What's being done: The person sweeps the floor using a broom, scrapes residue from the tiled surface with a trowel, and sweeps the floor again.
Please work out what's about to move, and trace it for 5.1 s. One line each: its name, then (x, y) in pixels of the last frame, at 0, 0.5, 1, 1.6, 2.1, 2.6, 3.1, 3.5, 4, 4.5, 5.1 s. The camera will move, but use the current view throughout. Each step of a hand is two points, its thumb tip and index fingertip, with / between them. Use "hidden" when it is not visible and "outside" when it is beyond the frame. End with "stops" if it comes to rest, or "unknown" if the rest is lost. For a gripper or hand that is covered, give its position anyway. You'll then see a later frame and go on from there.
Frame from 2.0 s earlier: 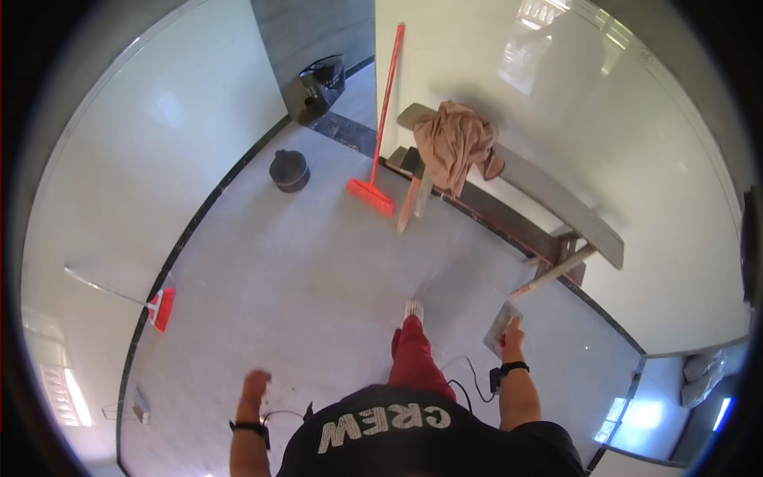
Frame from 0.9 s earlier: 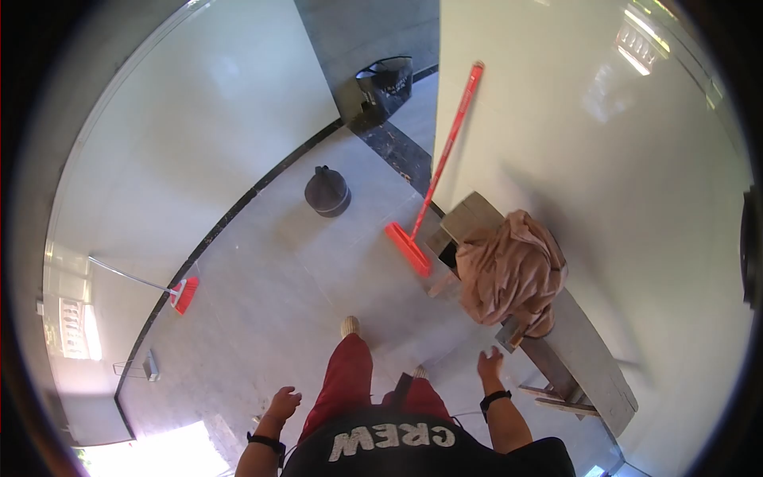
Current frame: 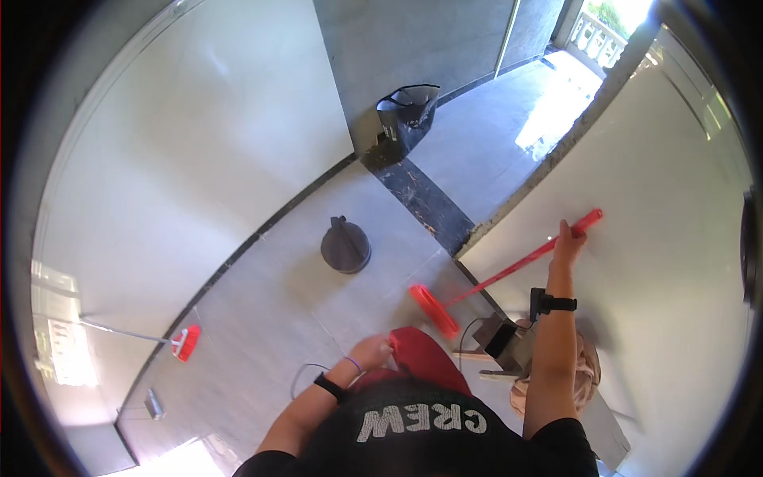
red-handled scrub broom: (501, 275) (476, 287) (415, 214) (412, 249) (414, 283) (414, 351) (402, 393) (450, 354) (424, 360) (422, 368) (486, 271)
left hand: (392, 351)/(389, 345) (469, 284)/(472, 263) (424, 190)/(414, 188) (417, 270)/(408, 264) (416, 290)/(412, 281) (414, 362)/(410, 351) (397, 399)/(395, 389) (445, 362)/(442, 355) (407, 371)/(404, 359) (397, 384)/(394, 374) (491, 281)/(487, 280)
right hand: (563, 223)/(576, 226) (499, 228)/(500, 227) (407, 149)/(416, 145) (402, 203)/(407, 206) (422, 295)/(411, 293) (399, 411)/(391, 400) (388, 457)/(382, 448) (436, 400)/(433, 401) (423, 396)/(421, 403) (413, 377)/(414, 383) (356, 390)/(358, 396)

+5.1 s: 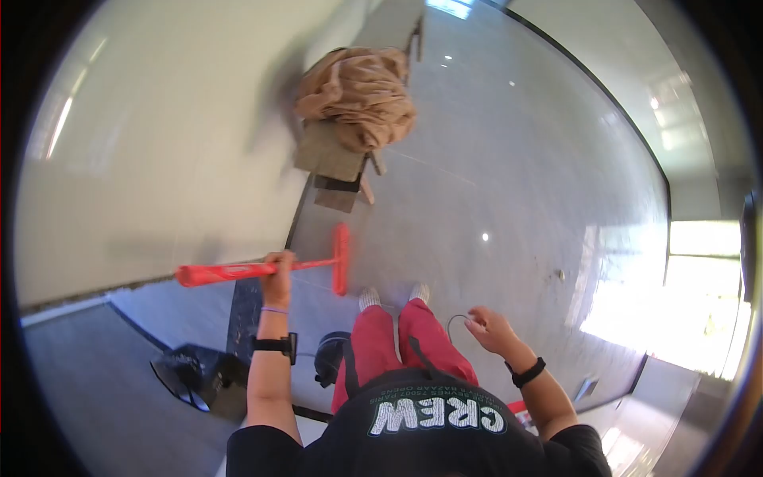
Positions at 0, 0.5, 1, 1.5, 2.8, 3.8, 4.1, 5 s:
red-handled scrub broom: (280, 267) (280, 245) (340, 263) (273, 246) stops
metal-handled broom with red bristles: (517, 409) (517, 409) (517, 409) (517, 409) (625, 452) (538, 369) (469, 346) (494, 250)
left hand: (286, 254)/(288, 257) (245, 238)/(241, 226) (374, 262)/(362, 252) (492, 364)/(490, 365) (553, 399)/(545, 400) (549, 364)/(542, 368) (478, 336)/(473, 343) (503, 250)/(498, 254)
right hand: (472, 328)/(475, 318) (506, 402)/(502, 404) (487, 425)/(481, 426) (520, 437)/(514, 437) (583, 451)/(581, 451) (600, 420)/(601, 414) (541, 375)/(544, 372) (584, 264)/(580, 266)

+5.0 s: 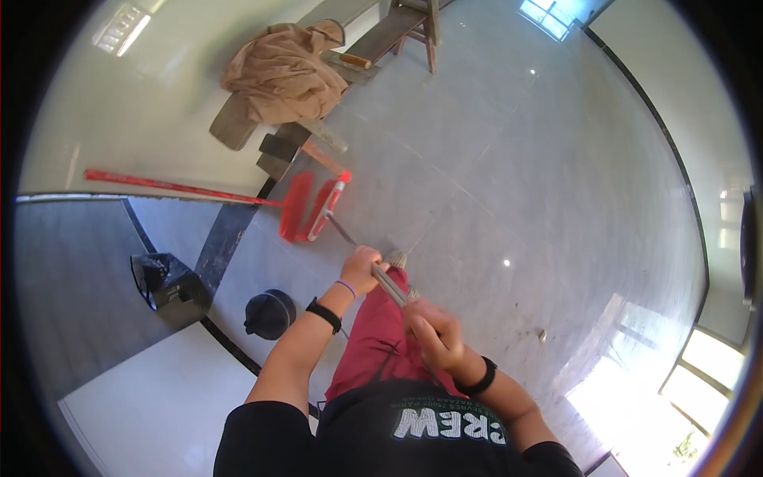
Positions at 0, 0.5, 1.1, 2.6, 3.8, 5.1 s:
metal-handled broom with red bristles: (370, 265) (486, 262) (469, 238) (514, 105) (487, 52) (522, 102)
steel trowel with yellow handle: (354, 66) (354, 66) (354, 66) (354, 66) (354, 66) (407, 70)
left hand: (392, 271)/(382, 272) (496, 262)/(487, 261) (475, 241)/(471, 238) (528, 100)/(521, 98) (497, 52)/(492, 49) (410, 78)/(400, 77)
right hand: (415, 342)/(417, 341) (479, 313)/(479, 313) (477, 228)/(482, 242) (589, 61)/(593, 67) outside/(541, 0) (560, 79)/(559, 80)

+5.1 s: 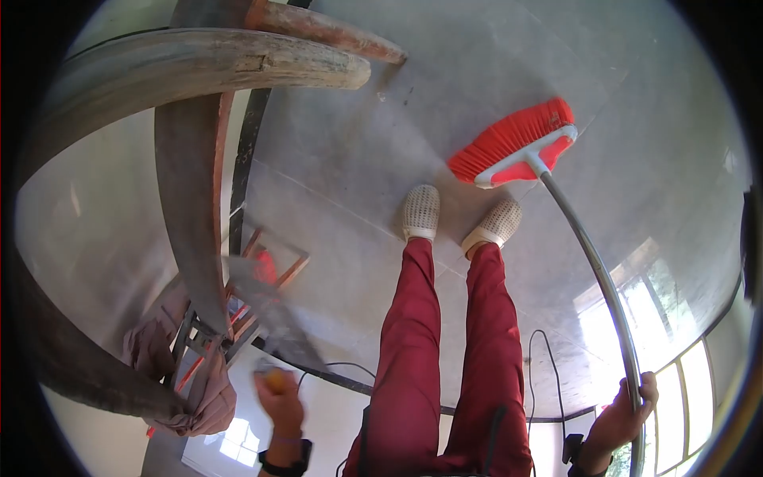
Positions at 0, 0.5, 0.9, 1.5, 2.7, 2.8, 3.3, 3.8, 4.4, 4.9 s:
metal-handled broom with red bristles: (584, 244) (573, 221) (573, 220) (575, 224) (575, 227) (575, 228) (574, 227) (573, 228) (581, 238) (520, 415)
steel trowel with yellow handle: (275, 334) (377, 175) (399, 127) (400, 156) (408, 141) (412, 131) (411, 130) (413, 128) (405, 165) (206, 370)
left hand: (287, 367)/(272, 360) (379, 196)/(364, 192) (400, 150)/(383, 145) (401, 172)/(385, 170) (409, 159)/(391, 153) (410, 154)/(392, 148) (412, 147)/(393, 143) (411, 153)/(393, 149) (402, 200)/(383, 190) (243, 403)/(225, 387)
right hand: (637, 393)/(639, 383) (630, 371)/(637, 374) (633, 370)/(646, 374) (641, 367)/(658, 363) (633, 373)/(642, 373) (629, 375)/(636, 376) (637, 375)/(641, 376) (624, 378)/(627, 378) (630, 390)/(627, 390) outside

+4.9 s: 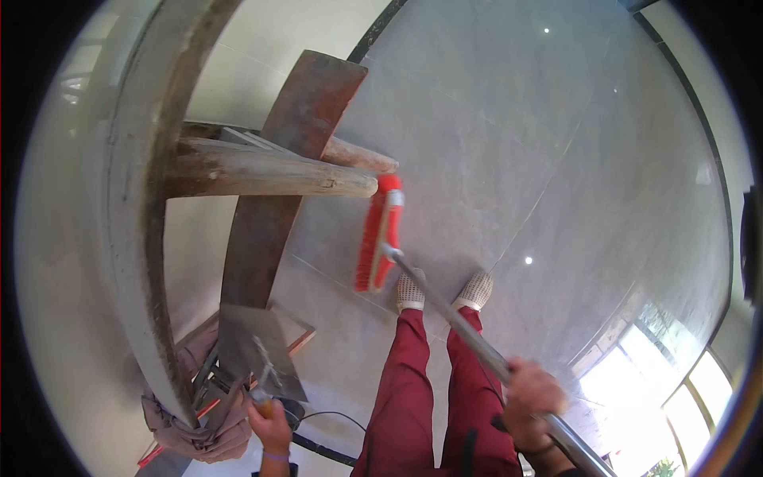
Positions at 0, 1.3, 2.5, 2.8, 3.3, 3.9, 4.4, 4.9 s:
metal-handled broom with red bristles: (459, 324) (548, 330) (654, 82) hidden (707, 114) hidden hidden hidden
steel trowel with yellow handle: (261, 360) (243, 309) (243, 309) (243, 309) hidden hidden hidden hidden
left hand: (277, 400)/(261, 391) (536, 313)/(526, 315) (621, 120)/(610, 120) (708, 138)/(700, 129) (682, 141)/(678, 134) unknown
right hand: (525, 409)/(521, 408) (619, 401)/(621, 405) unknown

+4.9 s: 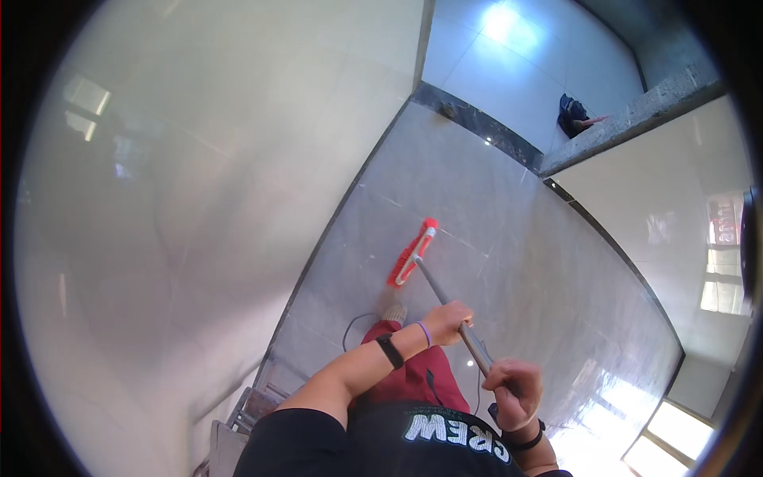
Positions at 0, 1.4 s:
metal-handled broom with red bristles: (453, 316) (500, 208)
left hand: (469, 327)/(462, 324) (497, 240)/(497, 233)
right hand: (503, 384)/(506, 369) (552, 221)/(544, 220)

